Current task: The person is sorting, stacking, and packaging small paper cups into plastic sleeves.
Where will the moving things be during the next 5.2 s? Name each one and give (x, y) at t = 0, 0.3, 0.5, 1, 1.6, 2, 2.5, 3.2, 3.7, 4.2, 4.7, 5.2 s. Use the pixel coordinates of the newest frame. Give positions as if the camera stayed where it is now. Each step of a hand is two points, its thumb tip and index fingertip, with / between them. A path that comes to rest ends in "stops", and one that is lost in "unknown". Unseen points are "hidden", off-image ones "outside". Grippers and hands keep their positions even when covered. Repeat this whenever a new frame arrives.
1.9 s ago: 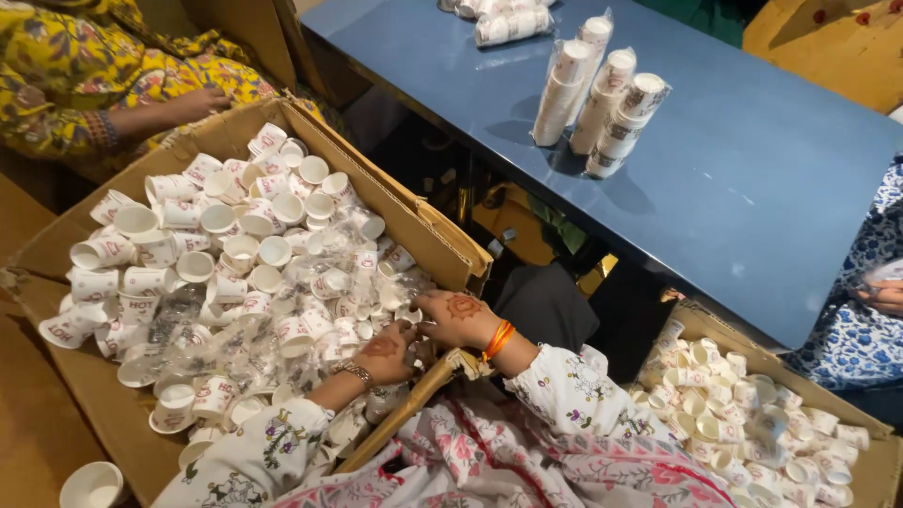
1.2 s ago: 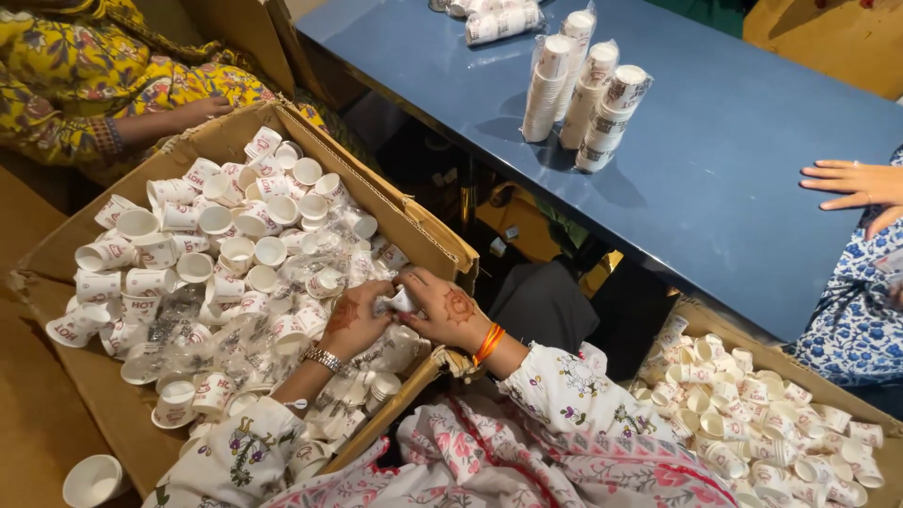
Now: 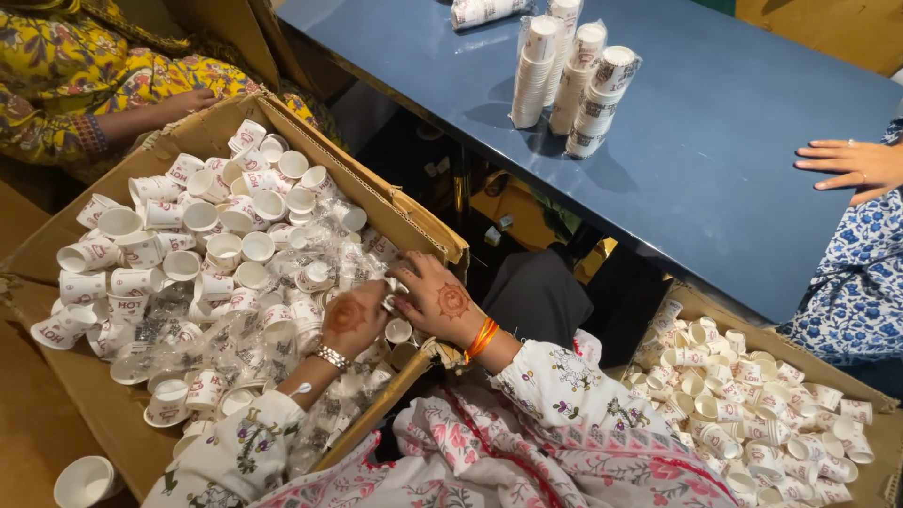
stack of white paper cups: (394, 294) (382, 296) (384, 274) (390, 271) (399, 286) (396, 291) (397, 300) (401, 277) (376, 305) (378, 299) (372, 319) (385, 320)
left hand: (382, 308)/(383, 302) (375, 292)/(369, 278) (373, 279)/(369, 274) (373, 269)/(384, 264) (386, 280)/(394, 279) (357, 268)/(370, 270) (364, 281)/(389, 283) (367, 271)/(394, 291) (352, 265)/(391, 273) (347, 264)/(385, 266) (343, 273)/(378, 280) (383, 306)/(387, 295)
right hand: (396, 301)/(393, 276) (381, 316)/(369, 280) (388, 300)/(389, 265) (390, 297)/(395, 260) (391, 303)/(384, 262) (387, 304)/(384, 263) (384, 315)/(374, 283) (396, 298)/(407, 261) (379, 342)/(376, 296) (391, 333)/(367, 297) (386, 339)/(357, 308) (393, 339)/(367, 305)

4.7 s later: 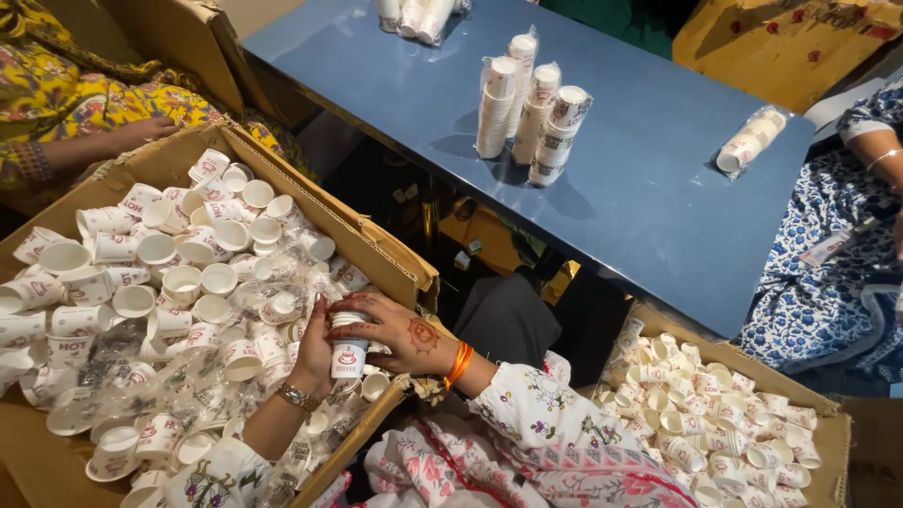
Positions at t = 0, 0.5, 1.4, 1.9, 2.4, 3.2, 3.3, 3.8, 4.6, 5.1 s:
stack of white paper cups: (348, 343) (362, 343) (365, 333) (369, 322) (372, 310) (371, 346) (372, 346) (371, 330) (612, 210) (633, 197)
short stack of white paper cups: hidden hidden hidden hidden hidden hidden hidden hidden (374, 344) (451, 240)
left hand: (319, 297)/(355, 303) (360, 329)/(363, 318) (369, 369)/(365, 368) (366, 339)/(354, 308) (366, 335)/(359, 305) (377, 331)/(373, 304) (370, 314)/(367, 292) (369, 397)/(386, 359) (387, 356)/(371, 325) (419, 245)/(424, 224)
right hand: (363, 363)/(334, 332) (371, 363)/(344, 329) (375, 353)/(355, 315) (380, 340)/(365, 305) (377, 334)/(374, 296) (371, 366)/(366, 322) (369, 370)/(362, 320) (371, 349)/(371, 315) (590, 225)/(619, 200) (600, 250)/(646, 218)

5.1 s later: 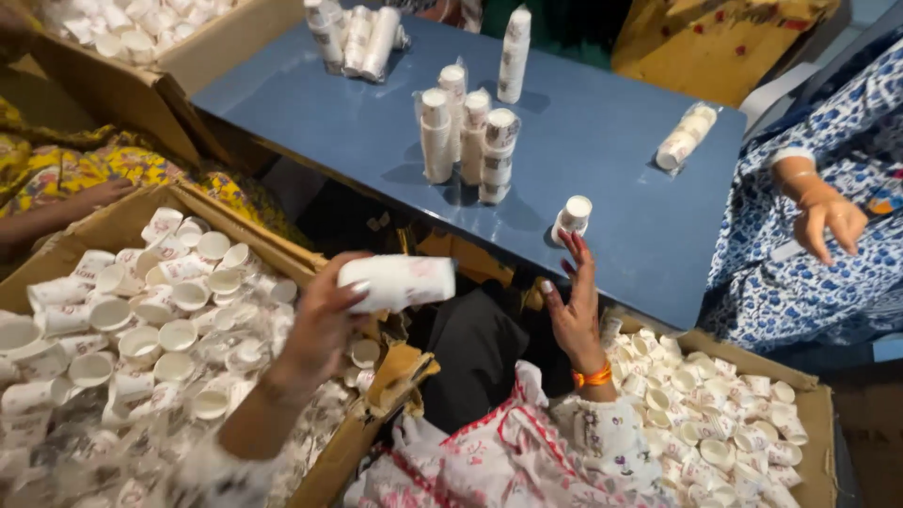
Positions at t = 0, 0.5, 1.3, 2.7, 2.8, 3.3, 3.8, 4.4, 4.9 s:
short stack of white paper cups: (398, 282) (519, 299) (523, 313) hidden hidden hidden hidden hidden hidden
few nested white paper cups: hidden hidden hidden hidden hidden hidden hidden (334, 329) (458, 317)
left hand: (364, 293)/(371, 269) (493, 282)/(512, 287) (505, 287)/(513, 289) (412, 259)/(417, 248) (349, 250)/(351, 254) (377, 364)/(375, 371) (364, 396)/(350, 376) (324, 342)/(342, 316) (453, 314)/(460, 302)
right hand: (549, 272)/(588, 236) (514, 322)/(541, 275) (517, 328)/(540, 299) (545, 231)/(571, 208) (543, 235)/(569, 210) (547, 231)/(574, 205) (548, 239)/(575, 213) (567, 252)/(593, 237) (464, 328)/(463, 292)

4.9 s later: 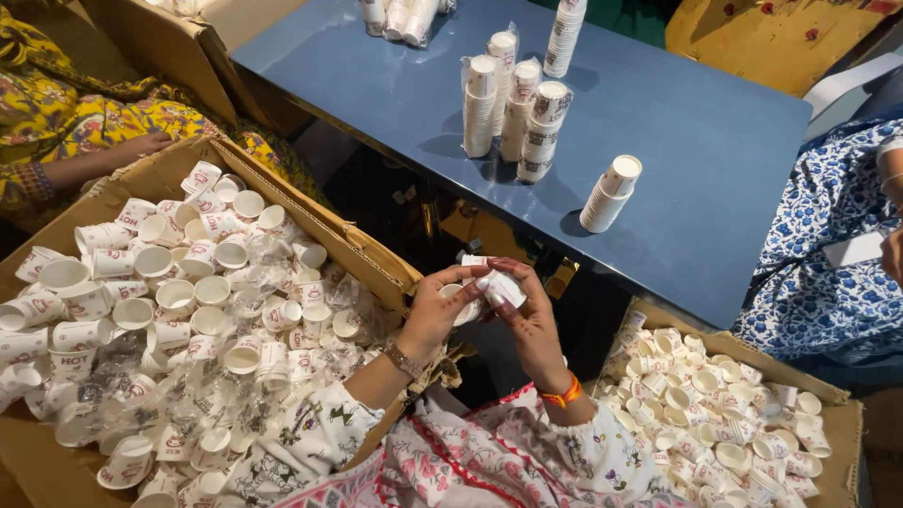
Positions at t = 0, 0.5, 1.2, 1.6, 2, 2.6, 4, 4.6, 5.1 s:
stack of white paper cups: (610, 195) (610, 195) (608, 184) (617, 176) (617, 176) (607, 188) (608, 174) (606, 172) (604, 180)
few nested white paper cups: (487, 289) (499, 307) (472, 332) (488, 307) (508, 282) (639, 153) hidden hidden hidden
left hand: (482, 285)/(489, 274) (484, 305)/(495, 291) (474, 298)/(512, 307) (496, 305)/(508, 282) (509, 326)/(493, 261) (510, 322)/(506, 266) (384, 335)/(376, 350) (384, 323)/(367, 331) (450, 286)/(457, 283)
right hand: (493, 300)/(493, 263) (500, 302)/(533, 297) (608, 155)/(648, 136) (589, 213)/(650, 190) (510, 301)/(498, 258) (611, 148)/(643, 134) (572, 196)/(607, 172) (570, 195)/(608, 176) (447, 313)/(467, 263)

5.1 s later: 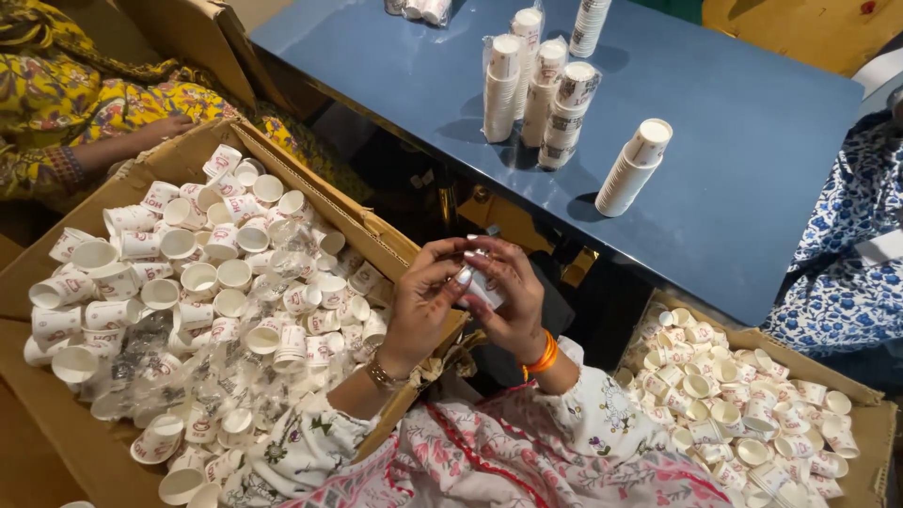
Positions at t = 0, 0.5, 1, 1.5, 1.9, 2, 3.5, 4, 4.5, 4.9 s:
stack of white paper cups: (632, 168) (632, 168) (615, 155) (610, 170) (616, 152) stops
small bunch of white paper cups: (480, 282) (691, 145) (649, 106) hidden hidden hidden hidden hidden hidden hidden
white paper cup: (463, 282) (380, 252) hidden hidden hidden hidden hidden hidden hidden hidden
clear plastic sleeve: hidden hidden hidden hidden (286, 271) (258, 248) (493, 263) (516, 301) (572, 238) (623, 112)
left hand: (463, 275)/(470, 271) (364, 228)/(375, 240) (402, 321)/(384, 319) (372, 279)/(358, 282) (291, 266)/(303, 256) (307, 255)/(302, 272) (434, 282)/(439, 262) (500, 254)/(517, 252) (571, 221)/(589, 204) (593, 141)/(597, 123)
right hand: (460, 302)/(482, 252) (662, 135)/(715, 117) (628, 110)/(653, 83) (603, 149)/(630, 129) (600, 177)/(645, 140) (580, 205)/(613, 177) (539, 262)/(547, 207) (565, 244)/(558, 243) (633, 161)/(630, 170) (630, 109)/(631, 113)

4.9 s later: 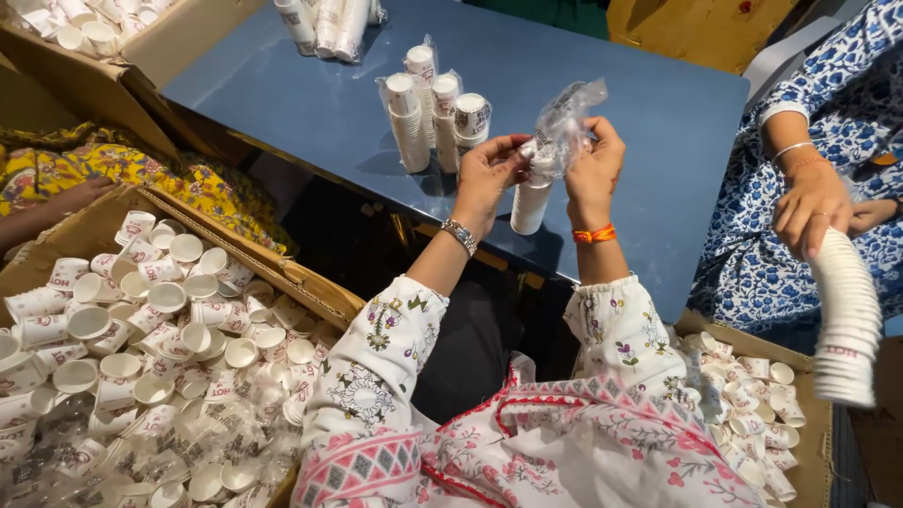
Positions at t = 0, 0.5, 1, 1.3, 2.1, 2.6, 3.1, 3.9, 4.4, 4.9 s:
stack of white paper cups: (532, 195) (531, 194) (573, 176) (574, 272) (500, 387) (456, 372) (448, 355) (444, 377) (449, 381) (449, 353)
clear plastic sleeve: (562, 130) (549, 146) (582, 164) (588, 271) (546, 354) (501, 348) (482, 339) (482, 359) (485, 363) (483, 342)
left hand: (536, 161)/(538, 142) (505, 176)/(506, 197) (522, 186)/(511, 196) (521, 190)/(521, 202) (500, 264)/(480, 272) (497, 267)/(481, 260) (497, 268)/(484, 258) (490, 263)/(482, 277) (501, 268)/(492, 289) (454, 239)/(461, 278)
right hand: (568, 126)/(570, 130) (552, 178)/(552, 178) (556, 202)/(557, 193) (560, 187)/(564, 191) (507, 248)/(509, 245) (518, 253)/(525, 249) (500, 280)/(508, 273) (496, 289)/(515, 272) (498, 290)/(509, 276) (500, 293)/(501, 271)

